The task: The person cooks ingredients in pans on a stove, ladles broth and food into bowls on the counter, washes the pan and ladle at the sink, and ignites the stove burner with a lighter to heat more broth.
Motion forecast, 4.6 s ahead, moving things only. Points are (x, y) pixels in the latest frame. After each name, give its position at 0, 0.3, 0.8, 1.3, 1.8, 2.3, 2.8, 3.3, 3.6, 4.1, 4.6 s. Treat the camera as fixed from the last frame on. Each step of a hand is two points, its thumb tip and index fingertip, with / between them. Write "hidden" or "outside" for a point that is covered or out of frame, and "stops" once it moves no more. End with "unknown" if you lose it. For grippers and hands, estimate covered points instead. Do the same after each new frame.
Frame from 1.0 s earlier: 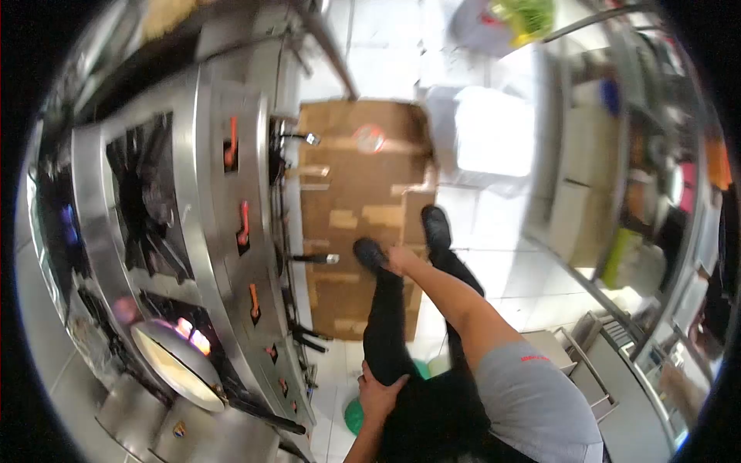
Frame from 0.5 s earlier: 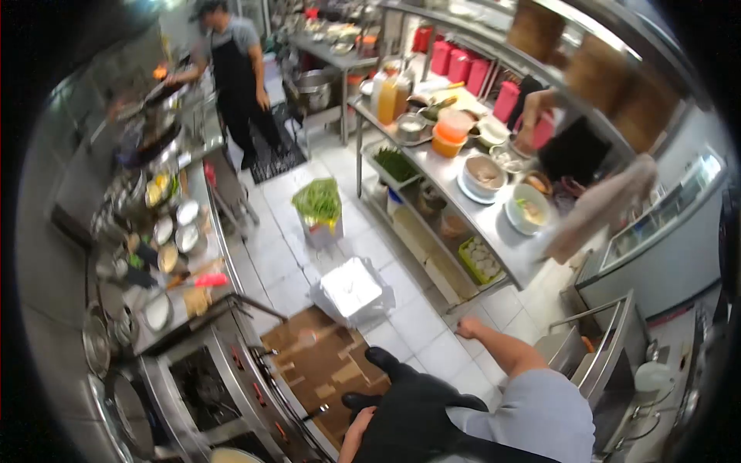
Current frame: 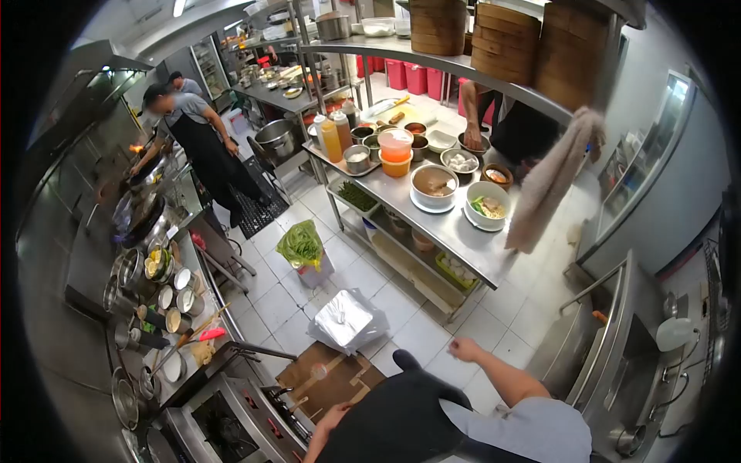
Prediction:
left hand: (353, 411)/(354, 402) (373, 366)/(374, 356) (401, 323)/(402, 327) (409, 310)/(404, 320) (382, 333)/(368, 321) outside (394, 460)/outside unknown
right hand: (448, 352)/(451, 349) (450, 278)/(449, 263) (461, 274)/(455, 256) (463, 272)/(454, 256) (465, 271)/(454, 255) (404, 329)/(382, 318) (381, 356)/(376, 353) (369, 394)/(367, 390) (373, 407)/(371, 402) (392, 417)/(392, 409) (423, 400)/(424, 395)

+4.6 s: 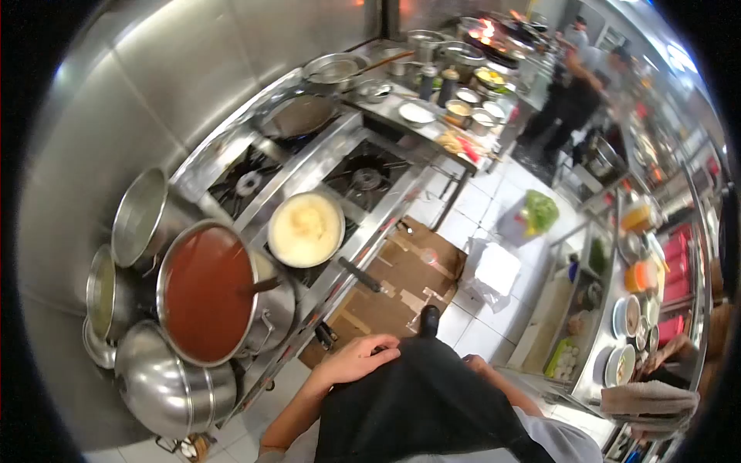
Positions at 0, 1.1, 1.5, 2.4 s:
left hand: (395, 354)/(398, 342) (511, 297)/(506, 304) (501, 306)/(494, 311) (475, 304)/(467, 308)
right hand: (460, 362)/(461, 362) (476, 371)/(474, 367) (513, 372)/(515, 372) (627, 401)/(627, 405)

